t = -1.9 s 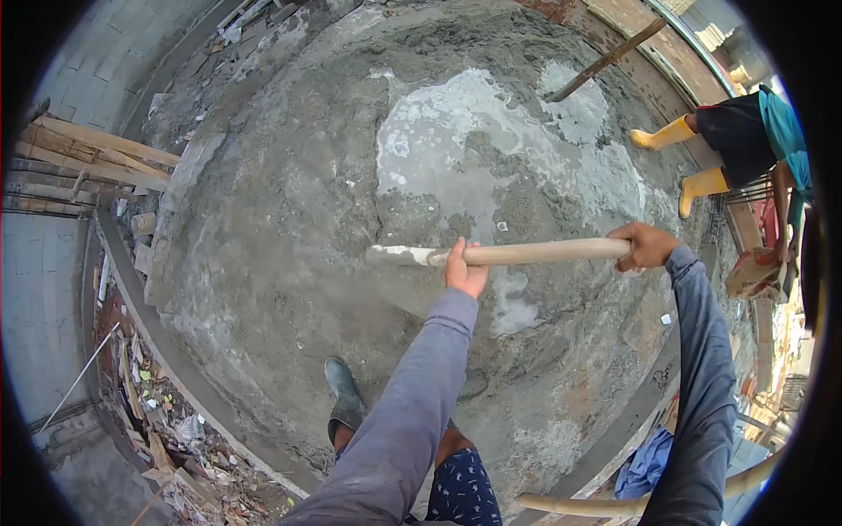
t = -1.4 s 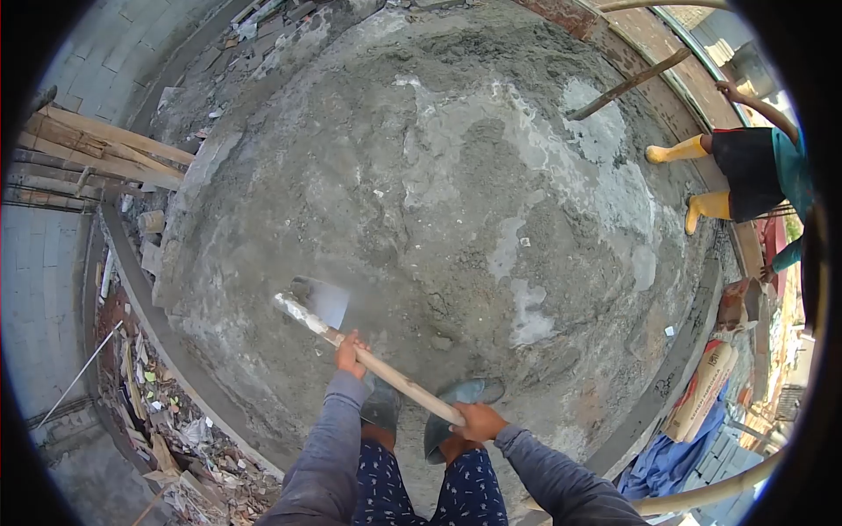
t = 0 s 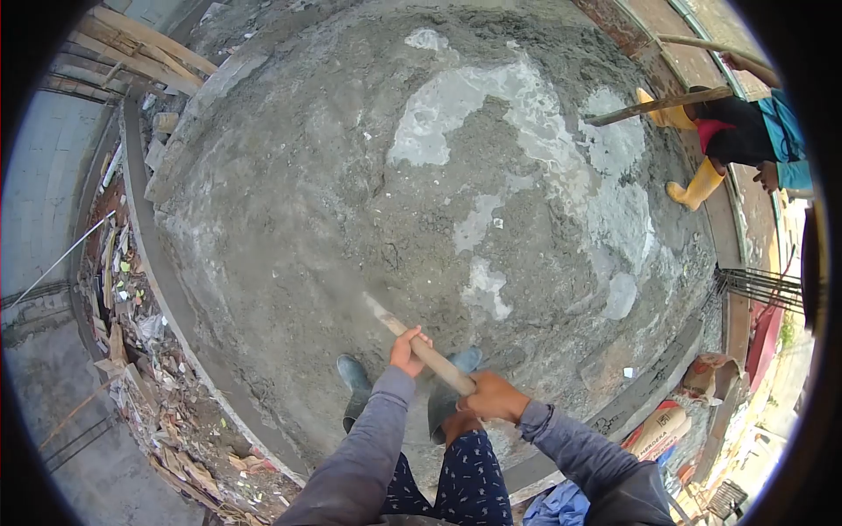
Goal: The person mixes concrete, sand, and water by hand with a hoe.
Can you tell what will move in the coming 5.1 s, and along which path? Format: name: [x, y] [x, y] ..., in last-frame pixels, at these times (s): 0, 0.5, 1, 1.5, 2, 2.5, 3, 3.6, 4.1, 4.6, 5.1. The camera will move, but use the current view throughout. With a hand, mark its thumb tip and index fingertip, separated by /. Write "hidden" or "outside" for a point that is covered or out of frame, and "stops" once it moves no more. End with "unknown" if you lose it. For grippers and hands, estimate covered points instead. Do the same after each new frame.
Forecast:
wooden-handled hoe: [410, 339] [472, 219] [292, 301] [386, 332] [494, 365] [516, 319] [355, 361] [476, 382] [595, 355] [491, 383] [551, 401]
left hand: [420, 327]/[417, 330] [484, 206]/[486, 216] [311, 302]/[308, 307] [419, 364]/[412, 364] [485, 338]/[485, 344] [497, 289]/[499, 299] [384, 390]/[381, 393] [502, 387]/[500, 392] [580, 332]/[580, 339] [497, 367]/[489, 371] [533, 415]/[527, 413]
right hand: [463, 404]/[467, 394] [617, 266]/[612, 259] [336, 395]/[342, 381] [413, 406]/[416, 402] [561, 424]/[562, 409] [620, 375]/[619, 364] [384, 428]/[386, 425] [513, 435]/[516, 423] [671, 401]/[671, 395] [487, 504]/[495, 491] [496, 410]/[497, 416]

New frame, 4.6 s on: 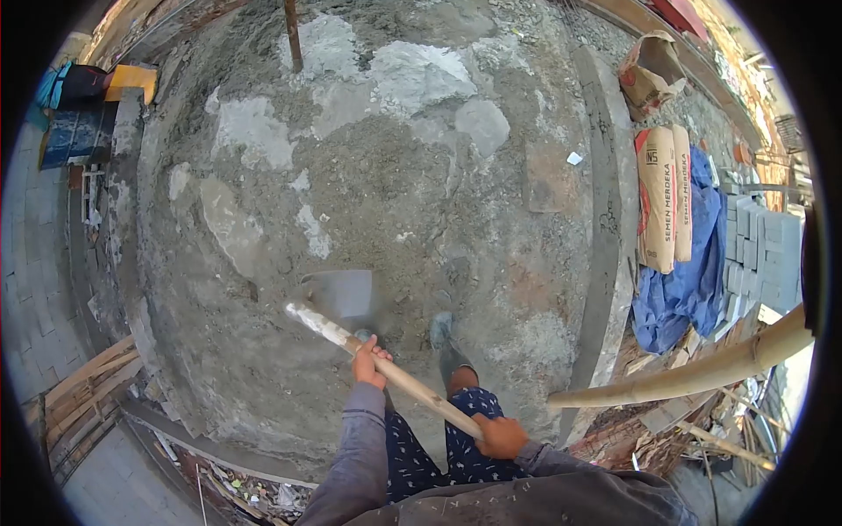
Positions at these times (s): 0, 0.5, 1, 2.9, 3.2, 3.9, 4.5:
wooden-handled hoe: [370, 356] [489, 286] [378, 345] hidden [195, 408] [378, 496] [376, 395]
left hand: [375, 335]/[374, 343] [490, 311]/[484, 314] [376, 381]/[371, 380] unknown
right hand: [478, 441]/[478, 423] [442, 346]/[455, 345] [332, 428]/[339, 421] unknown

